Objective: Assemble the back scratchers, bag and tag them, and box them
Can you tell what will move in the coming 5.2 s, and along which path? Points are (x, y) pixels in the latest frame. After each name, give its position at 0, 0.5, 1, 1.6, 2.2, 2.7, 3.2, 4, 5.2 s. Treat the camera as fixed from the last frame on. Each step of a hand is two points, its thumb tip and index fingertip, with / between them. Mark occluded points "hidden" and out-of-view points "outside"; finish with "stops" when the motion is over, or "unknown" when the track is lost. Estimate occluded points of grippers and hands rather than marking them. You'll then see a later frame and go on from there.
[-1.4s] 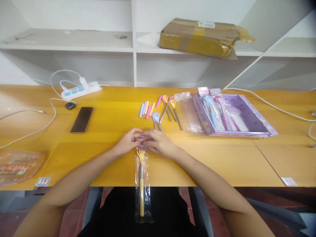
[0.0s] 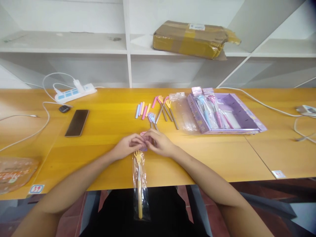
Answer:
yellow back scratcher in clear bag: (140, 184) (138, 183) (143, 180) (211, 96) (228, 102) (213, 107) (216, 110) stops
pink paper tag: (140, 141) (136, 140) (136, 140) (225, 69) (236, 77) (202, 90) (206, 90) stops
light blue handle grip: (138, 111) (138, 111) (138, 111) (138, 111) (138, 111) (138, 111) (138, 111) (132, 111) (136, 134)
left hand: (143, 147)/(143, 142) (140, 144)/(140, 138) (141, 150)/(143, 137) (133, 133)/(137, 130) (133, 132)/(139, 132) (133, 132)/(138, 131) (137, 135)/(138, 135) (130, 115)/(131, 111) (134, 138)/(139, 129)
right hand: (147, 143)/(143, 138) (147, 163)/(133, 144) (148, 162)/(136, 151) (205, 99)/(200, 100) (226, 109)/(224, 104) (215, 109)/(221, 102) (213, 104)/(209, 101) (158, 131)/(163, 132) (163, 121)/(163, 126)

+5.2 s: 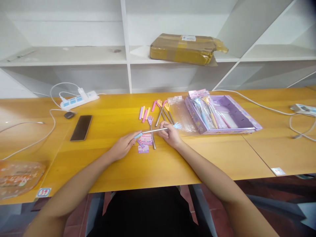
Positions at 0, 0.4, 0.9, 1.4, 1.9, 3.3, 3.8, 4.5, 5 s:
light blue handle grip: (138, 136) (138, 139) (138, 138) (134, 137) (135, 141) (137, 144) (134, 139) (111, 149) (94, 156)
telescopic scratcher rod with blue claw: (161, 130) (162, 133) (162, 132) (157, 133) (153, 137) (149, 143) (147, 140) (160, 145) (170, 156)
left hand: (136, 140)/(141, 132) (134, 143)/(143, 137) (130, 143)/(142, 136) (133, 140)/(137, 136) (136, 143)/(138, 139) (140, 147)/(141, 144) (135, 141)/(134, 140) unknown
right hand: (163, 124)/(163, 128) (162, 128)/(162, 131) (165, 125)/(161, 130) (172, 119)/(170, 126) (164, 126)/(162, 134) (156, 132)/(156, 141) (156, 141)/(157, 140) (236, 144)/(226, 142) (238, 159)/(231, 150)

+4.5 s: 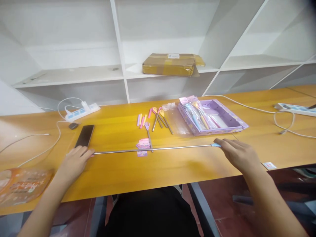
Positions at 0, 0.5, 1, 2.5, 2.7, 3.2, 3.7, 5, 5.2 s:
light blue handle grip: (113, 153) (98, 161) (103, 163) (140, 166) (140, 166) (91, 164) (99, 168) (140, 166) (140, 166)
telescopic scratcher rod with blue claw: (158, 149) (167, 157) (168, 155) (154, 162) (155, 163) (145, 151) (161, 161) (153, 162) (155, 162)
right hand: (224, 142)/(216, 141) (230, 156)/(223, 149) (222, 153)/(221, 153) (167, 163)/(166, 165) (166, 162)/(166, 165) (238, 157)/(239, 161) (223, 157)/(217, 151) (163, 162)/(159, 161) (163, 161)/(160, 160)

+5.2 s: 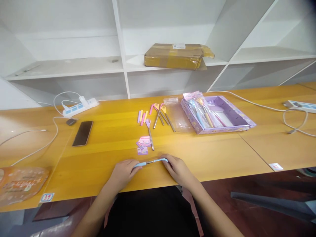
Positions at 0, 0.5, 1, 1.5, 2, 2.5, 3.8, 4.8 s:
light blue handle grip: (140, 165) (140, 165) (133, 162) (98, 158) (99, 154) (100, 158) (140, 164) hidden
telescopic scratcher rod with blue claw: (155, 161) (156, 162) (152, 160) (160, 152) (159, 149) (161, 152) (154, 158) hidden
left hand: (140, 168)/(139, 166) (141, 168)/(138, 168) (134, 164)/(131, 164) (96, 161)/(96, 160) (96, 156)/(96, 155) (95, 158)/(97, 159) (141, 165)/(142, 166) unknown
right hand: (164, 161)/(160, 160) (163, 161)/(161, 164) (167, 160)/(163, 162) (216, 148)/(211, 150) (212, 147)/(212, 152) (217, 145)/(214, 151) (161, 160)/(161, 162) (182, 115)/(181, 114)

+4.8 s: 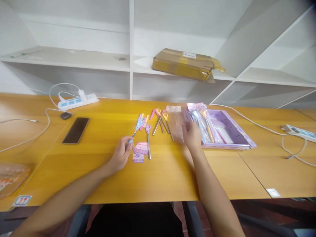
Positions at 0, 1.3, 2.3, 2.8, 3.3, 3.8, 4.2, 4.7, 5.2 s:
light blue handle grip: hidden hidden (151, 149) (143, 146) (140, 148) (137, 147) (131, 145) (132, 144) (136, 150)
telescopic scratcher rod with blue claw: hidden (166, 127) (140, 145) (130, 138) (124, 140) (118, 136) (119, 133) (121, 131) (128, 132)
clear plastic bag: (177, 124) (109, 128) (110, 128) (106, 125) (113, 133) (116, 134) (122, 137) (124, 136) (129, 136)
right hand: (184, 125)/(183, 123) (166, 133)/(161, 136) (144, 151)/(144, 142) (145, 150)/(143, 151) (144, 152)/(142, 151) (144, 153)/(145, 151) (144, 159)/(142, 144) (146, 162)/(145, 159) (144, 158)/(143, 156)

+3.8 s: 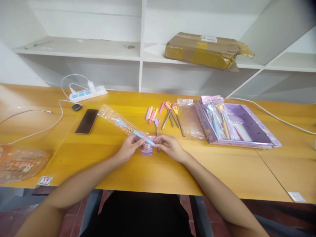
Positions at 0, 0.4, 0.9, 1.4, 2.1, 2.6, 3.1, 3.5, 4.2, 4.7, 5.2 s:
light blue handle grip: (146, 140) (141, 137) (141, 137) (145, 142) (149, 146) (151, 147) (155, 168) (154, 187) (145, 199) stops
telescopic scratcher rod with blue claw: (128, 128) (129, 124) (130, 123) (137, 125) (139, 126) (142, 126) (152, 143) (146, 158) (145, 172) stops
clear plastic bag: (126, 126) (131, 128) (134, 128) (138, 128) (140, 128) (143, 129) (150, 148) (147, 175) (144, 183) stops
left hand: (145, 139)/(145, 140) (150, 145)/(150, 146) (147, 141)/(146, 145) (149, 146)/(150, 152) (152, 152)/(151, 156) (151, 150)/(150, 159) (151, 164)/(148, 167) (144, 136)/(142, 131) (149, 153)/(151, 139) (147, 143)/(149, 139) (146, 138)/(145, 141)
right hand: (154, 146)/(154, 143) (153, 152)/(151, 137) (156, 155)/(155, 152) (154, 150)/(153, 149) (152, 149)/(154, 146) (155, 147)/(156, 151) (150, 151)/(151, 154) (147, 170)/(151, 170) (153, 144)/(153, 139) (157, 138)/(156, 134) (157, 146)/(157, 144)

